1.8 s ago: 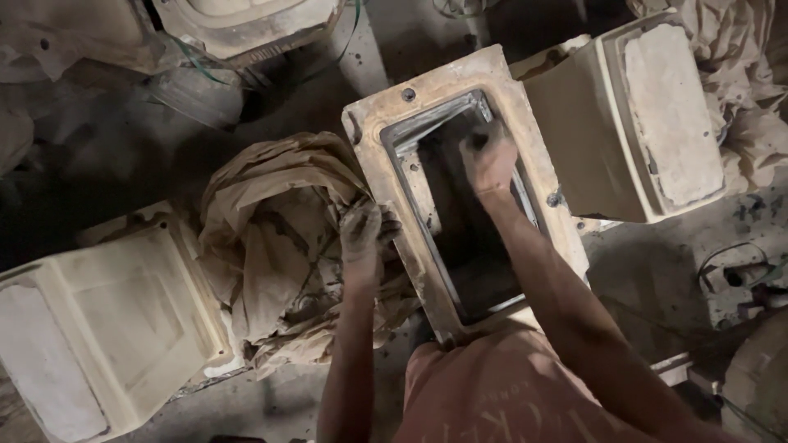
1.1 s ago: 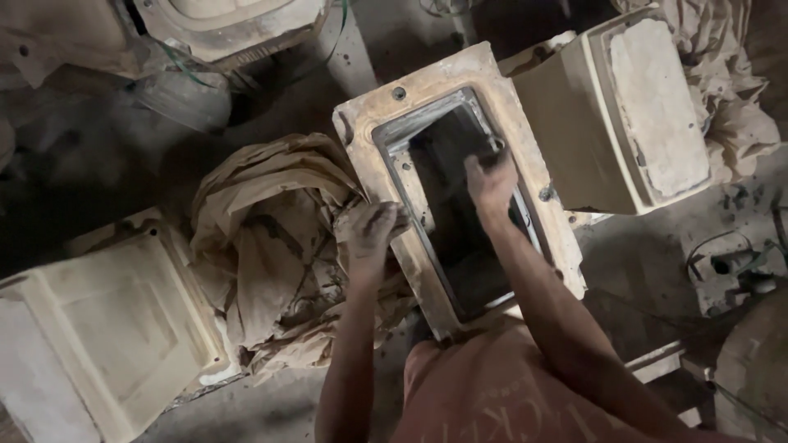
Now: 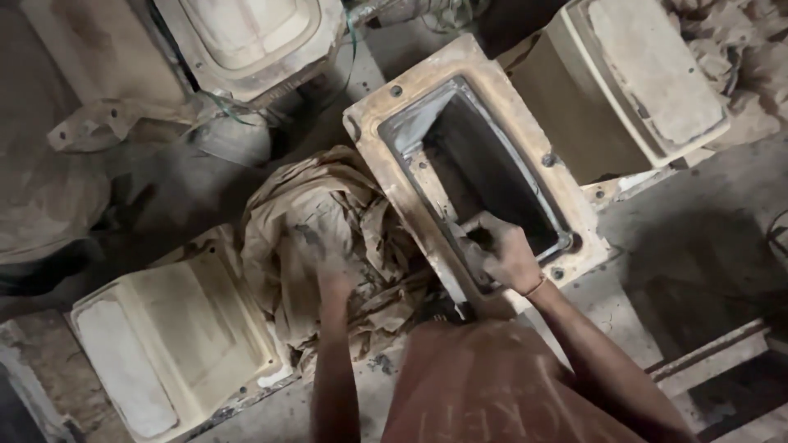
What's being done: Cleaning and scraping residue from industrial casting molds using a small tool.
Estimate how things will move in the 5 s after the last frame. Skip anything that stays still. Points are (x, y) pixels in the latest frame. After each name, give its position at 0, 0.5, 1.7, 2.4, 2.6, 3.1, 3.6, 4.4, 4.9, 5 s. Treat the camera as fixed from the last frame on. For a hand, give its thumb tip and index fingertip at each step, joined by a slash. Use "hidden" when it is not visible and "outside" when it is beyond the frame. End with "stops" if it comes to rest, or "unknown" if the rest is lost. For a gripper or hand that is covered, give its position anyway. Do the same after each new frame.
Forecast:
thin metal scraping blade: (453, 229) (422, 181) hidden (452, 96) (458, 91) (453, 91) (447, 109) (492, 178) (508, 229) (505, 232)
left hand: (344, 258)/(342, 258) (352, 227)/(339, 214) (397, 169)/(395, 156) (401, 176)/(398, 163) (412, 167)/(411, 152) (445, 157)/(433, 123) (434, 143)/(441, 117) (480, 193)/(484, 190) (492, 243)/(498, 228) (479, 245)/(490, 230)
right hand: (469, 243)/(465, 235) (428, 185)/(424, 174) (419, 131)/(419, 122) (453, 108)/(451, 95) (460, 107)/(462, 98) (451, 106)/(458, 100) (458, 121)/(465, 119) (543, 216)/(549, 213) (539, 220)/(558, 212) (531, 221)/(549, 205)

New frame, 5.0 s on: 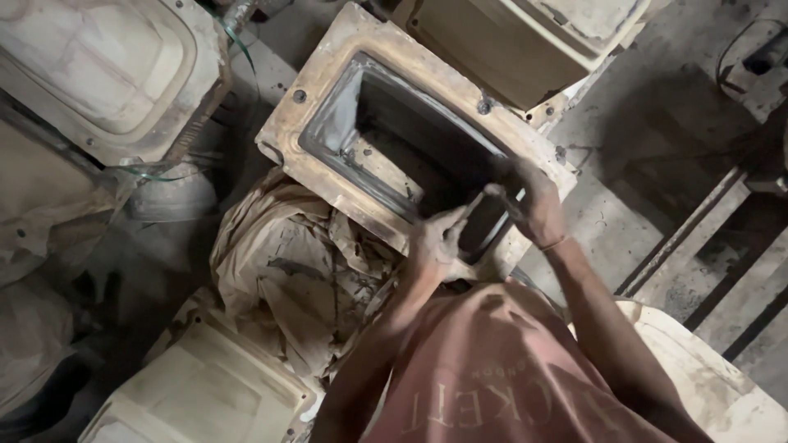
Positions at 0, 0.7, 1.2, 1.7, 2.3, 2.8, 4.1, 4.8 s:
thin metal scraping blade: (475, 202) (399, 116) (419, 128) (451, 151) (402, 133) (412, 125) (432, 181) (488, 176)
left hand: (455, 225)/(460, 205) (400, 152)/(392, 124) (420, 154)/(412, 131) (440, 179)/(443, 157) (406, 167)/(398, 145) (410, 155)/(407, 127) (399, 208)/(418, 182) (477, 192)/(475, 186)
right hand: (496, 185)/(508, 160) (475, 162)/(483, 169) (471, 182)/(479, 179) (471, 184)/(478, 179) (477, 184)/(481, 179) (466, 188)/(470, 176) (512, 194)/(509, 187) (479, 225)/(480, 216)

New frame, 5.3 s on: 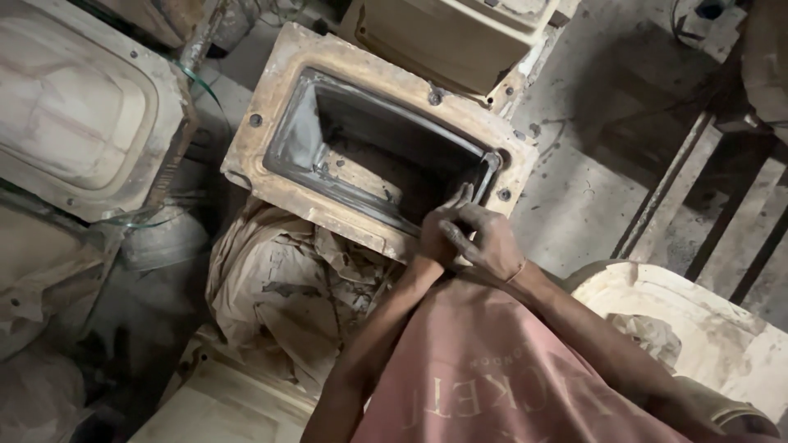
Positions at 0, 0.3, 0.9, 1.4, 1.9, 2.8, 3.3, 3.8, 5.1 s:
thin metal scraping blade: (470, 187) (479, 186) (479, 179) (432, 196) (446, 188) (460, 169) (441, 160) (479, 156) (476, 164)
left hand: (467, 214)/(470, 187) (471, 216)/(476, 192) (465, 203)/(476, 179) (407, 209)/(429, 191) (438, 214)/(426, 193) (430, 194)/(401, 148) (422, 191)/(433, 155) (451, 163)/(470, 155) (448, 161)/(465, 156)
right hand: (446, 226)/(447, 216) (446, 226)/(451, 217) (445, 224)/(447, 214) (476, 201)/(478, 199) (456, 210)/(452, 214) (451, 199)/(454, 197) (446, 204)/(450, 201) (428, 244)/(431, 214) (439, 247)/(436, 228)

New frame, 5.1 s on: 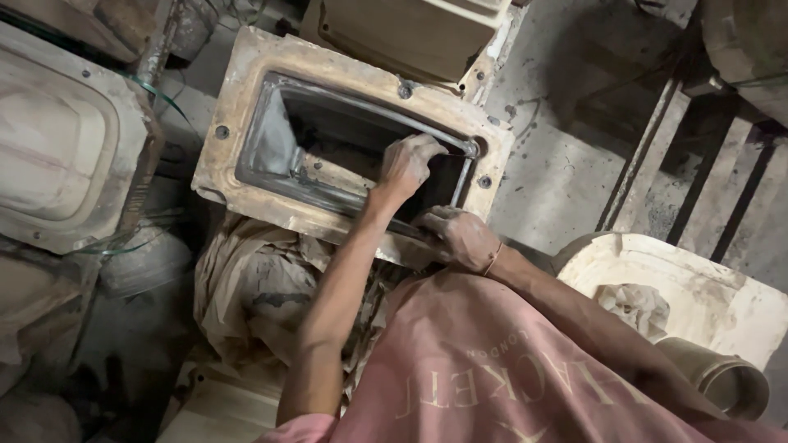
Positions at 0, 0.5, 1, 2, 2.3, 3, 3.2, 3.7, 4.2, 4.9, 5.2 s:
thin metal scraping blade: (453, 154) (449, 156) (432, 195) (363, 214) (360, 233) (415, 218) (429, 214) (460, 206) (474, 143) (503, 150) (516, 154)
left hand: (425, 154)/(442, 147) (421, 157)/(438, 151) (405, 191)/(424, 187) (352, 253)/(348, 233) (377, 272)/(359, 258) (508, 262)/(490, 271) (543, 268)/(530, 277) (574, 181)/(562, 196) (581, 164)/(570, 178) (599, 144)/(589, 157) (597, 137)/(585, 152)
right hand: (425, 243)/(420, 223) (425, 245)/(418, 223) (434, 257)/(411, 234) (433, 181)/(445, 186) (418, 212)/(411, 215) (435, 185)/(420, 189) (449, 189)/(443, 211) (448, 183)/(455, 203) (453, 124)/(465, 143) (434, 126)/(449, 138) (413, 130)/(430, 138)

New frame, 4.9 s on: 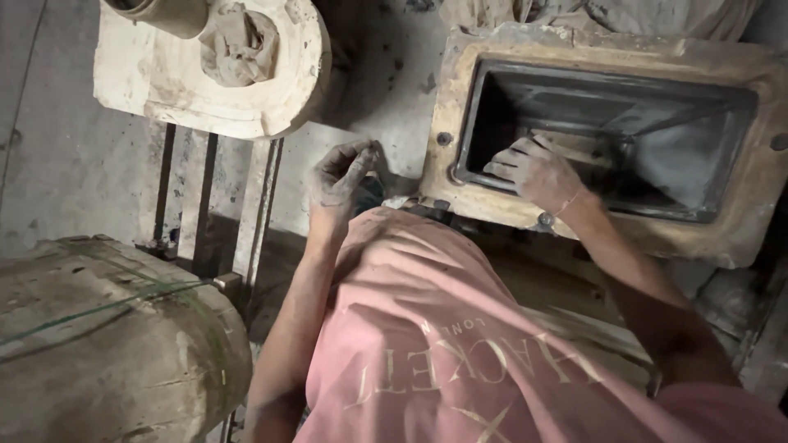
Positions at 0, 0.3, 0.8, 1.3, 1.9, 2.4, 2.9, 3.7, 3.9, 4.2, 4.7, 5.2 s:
thin metal scraping blade: (449, 148) (437, 144) (415, 137) outside outside outside outside outside outside outside outside outside
left hand: (367, 156)/(369, 145) (369, 163)/(373, 151) (414, 132)/(414, 124) outside outside outside outside outside outside outside outside outside
right hand: (513, 174)/(493, 165) (537, 166)/(513, 163) (436, 143)/(436, 136) (393, 8)/(401, 17) outside outside outside outside outside outside outside outside

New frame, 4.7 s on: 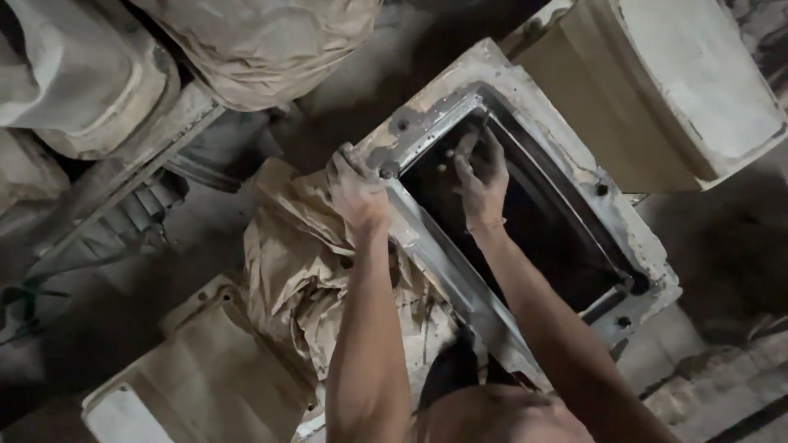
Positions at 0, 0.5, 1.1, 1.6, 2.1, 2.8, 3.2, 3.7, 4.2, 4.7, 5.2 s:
thin metal scraping blade: (484, 123) (485, 117) (483, 114) (481, 106) (473, 110) (446, 136) (424, 154) (404, 173) (394, 183) (392, 182) (401, 187)
left hand: (356, 150)/(348, 147) (354, 150)/(346, 151) (354, 151)/(349, 149) (353, 149)/(348, 150) (353, 147)/(348, 149) (352, 150)/(346, 152) (353, 154)/(345, 147) (349, 154)/(344, 152) (348, 155)/(340, 152) (342, 153)/(340, 154) (356, 186)/(336, 180)
right hand: (459, 160)/(483, 130) (450, 143)/(480, 119) (453, 142)/(484, 108) (474, 145)/(486, 112) (471, 146)/(478, 114) (449, 168)/(451, 139) (433, 184)/(432, 156) (417, 198)/(413, 172) (412, 201)/(402, 179) (415, 196)/(400, 178) (426, 190)/(405, 181)

